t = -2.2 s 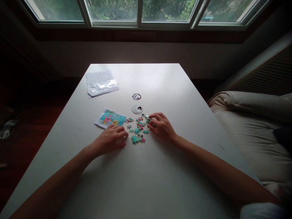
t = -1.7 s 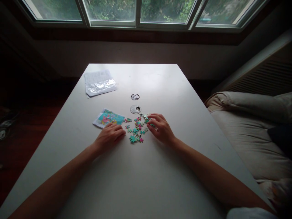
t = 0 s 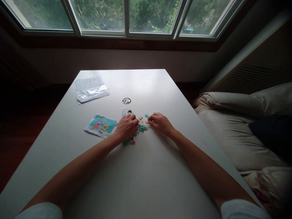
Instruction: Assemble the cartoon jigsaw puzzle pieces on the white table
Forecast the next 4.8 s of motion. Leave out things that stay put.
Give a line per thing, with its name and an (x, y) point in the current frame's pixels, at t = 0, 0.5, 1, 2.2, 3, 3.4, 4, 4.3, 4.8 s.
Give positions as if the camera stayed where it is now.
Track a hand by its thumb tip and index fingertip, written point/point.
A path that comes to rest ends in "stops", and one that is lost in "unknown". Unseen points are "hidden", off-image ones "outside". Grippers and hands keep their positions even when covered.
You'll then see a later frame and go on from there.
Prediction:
left hand: (139, 126)/(139, 124) (135, 128)/(137, 127) (138, 127)/(137, 127) (142, 124)/(143, 124) (144, 125)/(143, 124) (142, 122)/(140, 123) (133, 118)/(133, 118) (134, 119)/(135, 118) (136, 119)/(136, 117)
right hand: (150, 121)/(149, 121) (148, 121)/(147, 121) (151, 126)/(149, 123) (150, 121)/(149, 122) (146, 114)/(144, 114) (148, 113)/(146, 114) (141, 117)/(139, 118) (144, 112)/(143, 112) (148, 113)/(146, 113)

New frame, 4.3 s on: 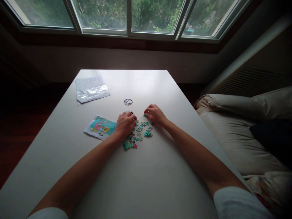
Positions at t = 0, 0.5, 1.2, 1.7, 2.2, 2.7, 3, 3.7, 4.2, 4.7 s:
left hand: (136, 121)/(137, 120) (138, 121)/(138, 119) (130, 117)/(135, 117) (133, 136)/(136, 126) (135, 138)/(138, 127) (133, 136)/(135, 127) (131, 135)/(133, 126) (131, 135)/(135, 130) (130, 133)/(135, 129) (129, 133)/(133, 127)
right hand: (145, 114)/(144, 114) (150, 114)/(148, 115) (144, 121)/(141, 120) (145, 118)/(144, 119) (140, 127)/(137, 124) (140, 125)/(139, 125) (138, 126)/(136, 125) (138, 126)/(135, 124) (135, 126)/(132, 124) (137, 124)/(137, 124)

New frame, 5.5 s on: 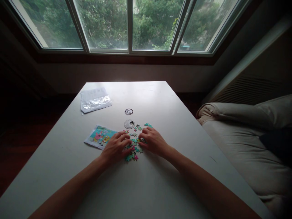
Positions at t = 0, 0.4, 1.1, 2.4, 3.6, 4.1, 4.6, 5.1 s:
bunch of colorful jigsaw pieces: (136, 142) (136, 142) (136, 142) (134, 139) (134, 138) (133, 138) (132, 137) (134, 136)
left hand: (132, 149)/(132, 144) (132, 150)/(133, 144) (131, 148)/(130, 146) (125, 141)/(127, 140) (125, 161)/(127, 160) (113, 150)/(113, 142) (125, 169)/(129, 156) (122, 161)/(124, 151)
right hand: (140, 143)/(140, 140) (139, 138)/(140, 136) (140, 135)/(140, 132) (137, 146)/(137, 145) (132, 151)/(133, 151) (128, 161)/(129, 157) (133, 153)/(134, 151) (136, 148)/(134, 146)

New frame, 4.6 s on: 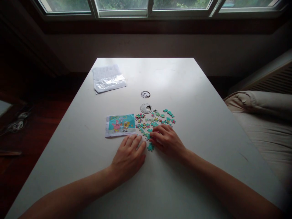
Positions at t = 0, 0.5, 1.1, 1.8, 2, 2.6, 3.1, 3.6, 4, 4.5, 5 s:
cartoon reference picture sheet: (120, 125) (120, 126) (122, 136) stops
left hand: (143, 153)/(146, 142) (139, 145)/(141, 136) (142, 149)/(144, 143) (143, 152)/(145, 140) (146, 156)/(149, 146) (143, 151)/(143, 146) (142, 152)/(143, 145) (143, 153)/(144, 147) (143, 154)/(144, 148) (145, 162)/(150, 156) (146, 162)/(150, 157)
right hand: (151, 139)/(151, 137) (154, 134)/(152, 132) (155, 133)/(153, 131) (153, 135)/(151, 132) (153, 135)/(152, 132) (157, 132)/(153, 130) (156, 133)/(153, 130) (156, 133)/(155, 132) (156, 133)/(154, 132) (156, 133)/(154, 132) (155, 134)/(151, 133)

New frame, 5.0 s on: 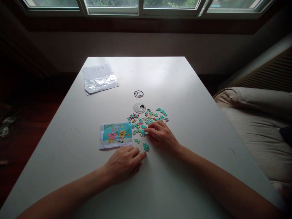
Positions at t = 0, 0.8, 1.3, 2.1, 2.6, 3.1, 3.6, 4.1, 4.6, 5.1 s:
left hand: (140, 163)/(145, 157) (140, 162)/(145, 156) (140, 162)/(144, 157) (141, 160)/(143, 157) (137, 153)/(140, 150) (141, 166)/(150, 157) (141, 159)/(146, 154) (142, 165)/(146, 161) (138, 153)/(142, 144) (143, 163)/(148, 152)
right hand: (149, 134)/(144, 132) (146, 135)/(146, 135) (148, 133)/(146, 131) (149, 132)/(147, 131) (160, 125)/(156, 125) (155, 131)/(153, 130) (148, 136)/(146, 129) (147, 138)/(146, 132) (147, 135)/(145, 131) (141, 125)/(135, 122)

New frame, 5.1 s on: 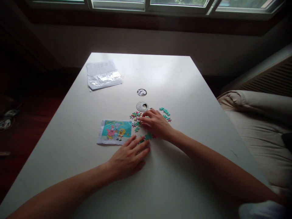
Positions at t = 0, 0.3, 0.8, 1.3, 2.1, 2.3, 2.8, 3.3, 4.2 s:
cartoon reference picture sheet: (115, 132) (115, 132) (115, 132) (115, 132) (110, 131) (110, 127) (109, 124) stops
left hand: (144, 161)/(150, 151) (144, 162)/(150, 151) (145, 160)/(149, 149) (145, 159)/(150, 148) (135, 139)/(134, 128) (133, 135)/(133, 127) (128, 131)/(129, 124) (128, 131)/(135, 124) (140, 149)/(147, 142)
right hand: (143, 123)/(138, 120) (142, 123)/(140, 122) (141, 125)/(141, 124) (143, 124)/(141, 122) (137, 118)/(134, 113) (137, 116)/(135, 111) (139, 122)/(132, 120) (161, 121)/(157, 121) (161, 135)/(156, 130)

